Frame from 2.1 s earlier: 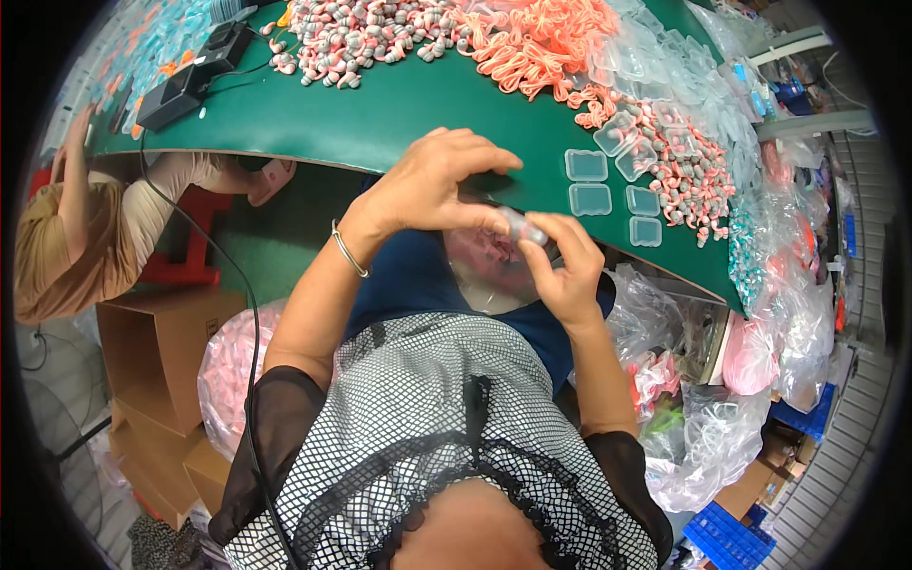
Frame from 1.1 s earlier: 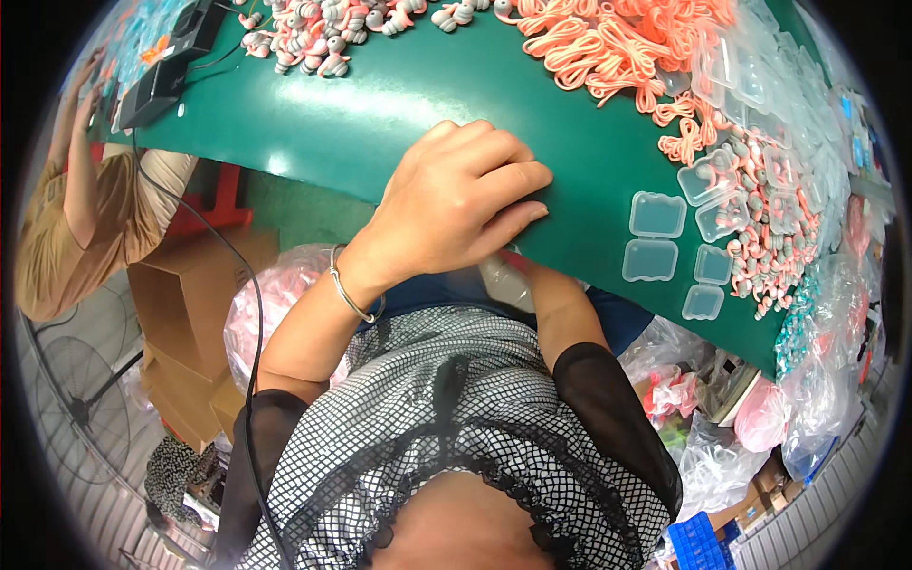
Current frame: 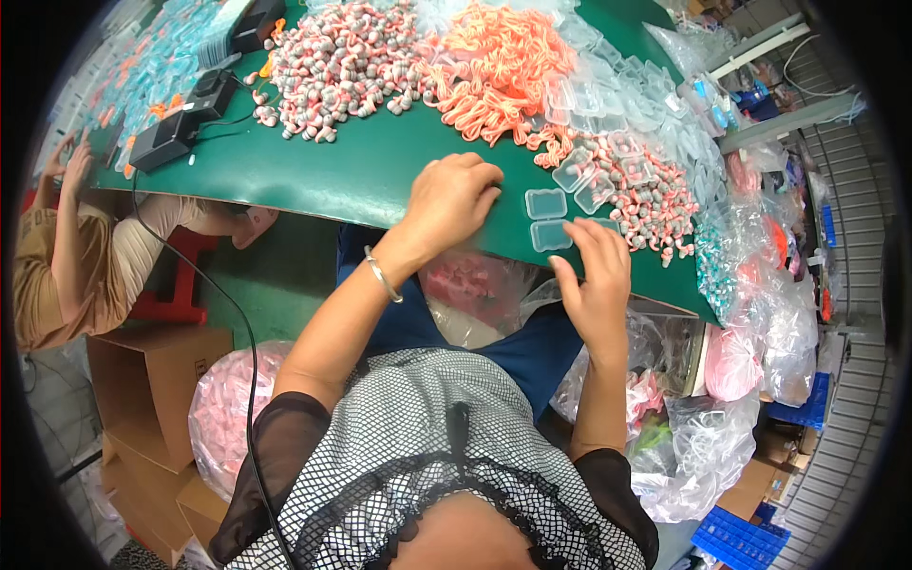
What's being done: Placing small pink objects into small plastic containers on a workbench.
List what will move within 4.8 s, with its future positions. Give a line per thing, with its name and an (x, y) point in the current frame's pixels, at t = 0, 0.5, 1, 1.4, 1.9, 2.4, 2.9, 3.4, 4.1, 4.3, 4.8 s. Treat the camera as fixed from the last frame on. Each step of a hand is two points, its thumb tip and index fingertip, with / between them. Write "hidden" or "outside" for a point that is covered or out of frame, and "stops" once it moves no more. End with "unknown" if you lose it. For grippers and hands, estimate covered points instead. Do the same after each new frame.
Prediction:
clear hinged plastic case: (549, 219) (527, 240) (528, 210) (528, 210) (528, 210) (528, 210) (528, 210) (528, 210) (528, 210) (528, 210) (506, 207)
pink and grey earplug: hidden hidden hidden hidden hidden hidden hidden (426, 161) (524, 216) (511, 221) (495, 220)
pink and grey earplug: hidden hidden hidden hidden hidden hidden (588, 148) (543, 226) (531, 220) (523, 226) (508, 224)
left hand: (492, 189)/(494, 179) (505, 239)/(525, 221) (502, 196)/(497, 185) (536, 161)/(537, 150) (514, 157)/(514, 146) (366, 118)/(367, 110) (394, 107)/(392, 106) (419, 155)/(415, 148) (515, 215)/(513, 209) (511, 226)/(516, 202) (490, 237)/(497, 199)
right hand: (552, 262)/(566, 233) (535, 267)/(529, 238) (550, 185)/(549, 164) (618, 195)/(617, 182) (599, 185)/(602, 171) (579, 134)/(586, 131) (591, 152)/(593, 148) (547, 235)/(545, 227) (532, 227)/(538, 220) (530, 235)/(534, 231) (550, 169)/(554, 152)

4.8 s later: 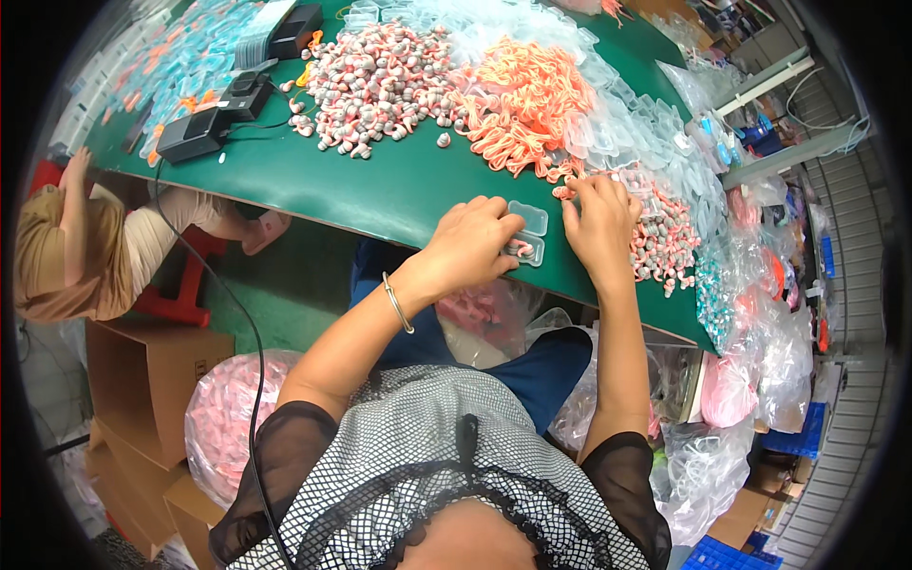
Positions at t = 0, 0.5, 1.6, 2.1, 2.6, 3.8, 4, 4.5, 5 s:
clear hinged plastic case: (526, 235) (504, 227) (508, 241) (511, 237) (461, 221) stops
clear hinged plastic case: (592, 217) (592, 217) (592, 217) (592, 217) (582, 224) (549, 239) stops
coiled orange cord: (564, 191) (544, 187) (496, 238) (476, 229) (455, 221) stops
coiled orange cord: hidden hidden (563, 193) (563, 193) (563, 193) (563, 193) (563, 193) (562, 192) (567, 215)
pink and grey earplug: (443, 140) (443, 140) (443, 140) (443, 140) (443, 140) (517, 207) (525, 222) (538, 252) (537, 252)
pink and grey earplug: hidden hidden hidden hidden hidden (588, 215) (555, 255) (548, 259) (545, 258)
left hand: (508, 262)/(517, 227) (496, 260)/(499, 221) (499, 255)/(506, 218) (498, 244)/(493, 228) (449, 168)/(449, 152) (508, 205)/(507, 196) (537, 249)/(536, 241) (529, 259)/(536, 233) (525, 267)/(533, 239)
right hand: (567, 201)/(572, 186) (575, 202)/(573, 190) (527, 248)/(529, 223) (514, 249)/(514, 223) (588, 222)/(599, 198) (595, 218)/(595, 209) (564, 253)/(562, 241) (580, 214)/(573, 194) (573, 221)/(575, 214)

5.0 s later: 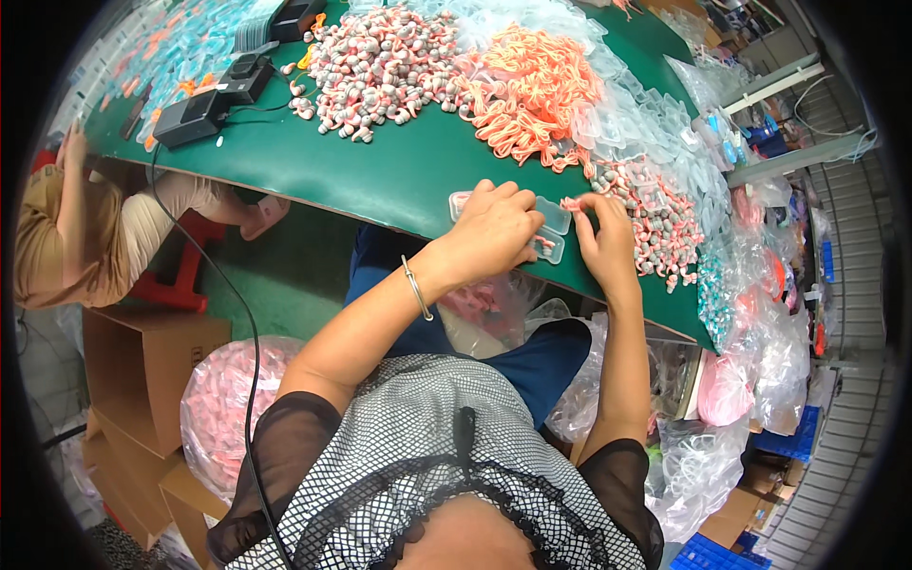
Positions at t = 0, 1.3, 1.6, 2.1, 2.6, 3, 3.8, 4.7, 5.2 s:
clear hinged plastic case: (550, 231) (550, 232) (552, 240) (553, 239) (524, 237) (513, 226) (505, 225) stops
clear hinged plastic case: (620, 268) (620, 268) (620, 268) (620, 268) (610, 263) (586, 235) (558, 226) stops
coiled orange cord: (571, 205) (548, 240) (550, 244) (539, 239) (528, 234) (517, 221) (500, 219) (500, 219) hidden
pink and grey earplug: hidden hidden hidden hidden hidden hidden hidden (479, 143) (536, 202)
left hand: (528, 257)/(536, 229) (527, 256)/(540, 226) (532, 253)/(547, 212) (533, 245)/(537, 227) (502, 251)/(516, 225) (493, 236)/(509, 212) (442, 117)/(437, 111) (476, 143)/(475, 134) (532, 201)/(530, 191)
right hand: (578, 212)/(580, 205) (569, 218)/(575, 202) (570, 236)/(577, 220) (550, 251)/(556, 229) (577, 304)/(610, 266) (608, 233)/(607, 222) (574, 235)/(583, 247) (597, 195)/(605, 183) (602, 202)/(609, 190)

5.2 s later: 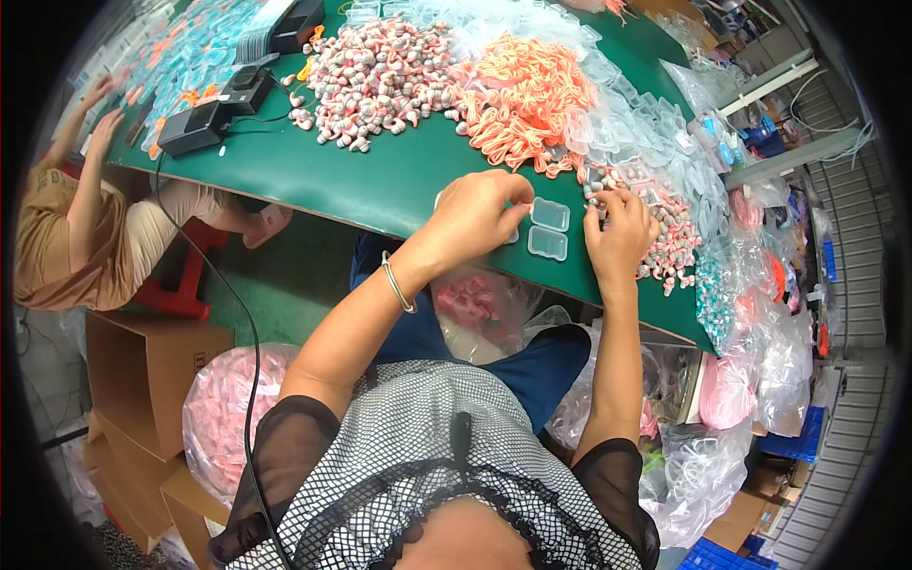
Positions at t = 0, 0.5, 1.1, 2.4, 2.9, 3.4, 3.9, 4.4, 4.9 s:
clear hinged plastic case: (549, 229) (549, 229) (552, 228) (553, 228) (556, 230) (554, 230) (559, 235) (561, 247) (540, 245)
coiled orange cord: hidden hidden hidden (574, 179) (556, 239) (555, 239) (557, 243) (549, 243) (542, 244)
pink and grey earplug: (529, 208) (551, 242) hidden hidden hidden hidden hidden hidden hidden
pink and grey earplug: (593, 202) (561, 239) (554, 239) (554, 245) hidden hidden hidden hidden hidden
left hand: (525, 207)/(523, 198) (546, 244)/(541, 238) (537, 247)/(539, 234) (535, 254)/(541, 236) (541, 253)/(554, 219) (534, 254)/(544, 232) (536, 255)/(547, 231) (548, 250)/(544, 235) (524, 255)/(534, 233)
right hand: (596, 207)/(602, 195) (562, 250)/(569, 241) (554, 251)/(559, 242) (593, 192)/(597, 191) (568, 241)/(570, 235) (570, 214)/(565, 198) (570, 223)/(572, 203) (560, 258)/(564, 235) (596, 186)/(607, 170)

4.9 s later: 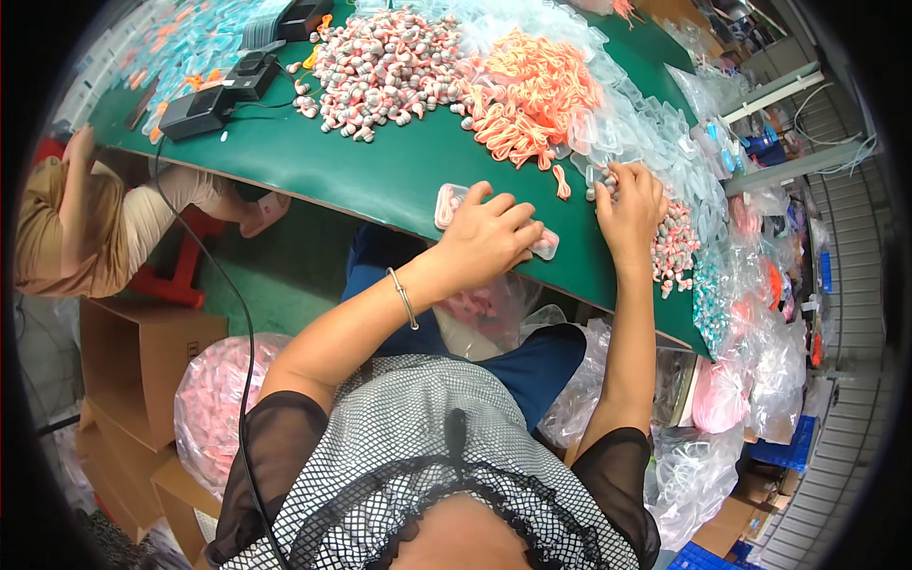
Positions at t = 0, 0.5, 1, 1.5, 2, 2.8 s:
clear hinged plastic case: (540, 241) (530, 234) (514, 225) (514, 225) (514, 225) hidden
clear hinged plastic case: hidden (600, 159) (560, 238) stops
coiled orange cord: (542, 241) (531, 232) (514, 222) (514, 222) (514, 222) hidden
pink and grey earplug: hidden hidden hidden (599, 210) (593, 209) (569, 249)
left hand: (523, 250)/(535, 229) (519, 240)/(520, 223) (471, 143)/(469, 128) (463, 141)/(466, 135) (458, 136)/(452, 129) (554, 248)/(551, 244)
right hand: (597, 185)/(609, 169) (600, 166)/(604, 157) (585, 256)/(580, 250) (606, 214)/(604, 205) (598, 216)/(600, 209) (577, 264)/(579, 258)

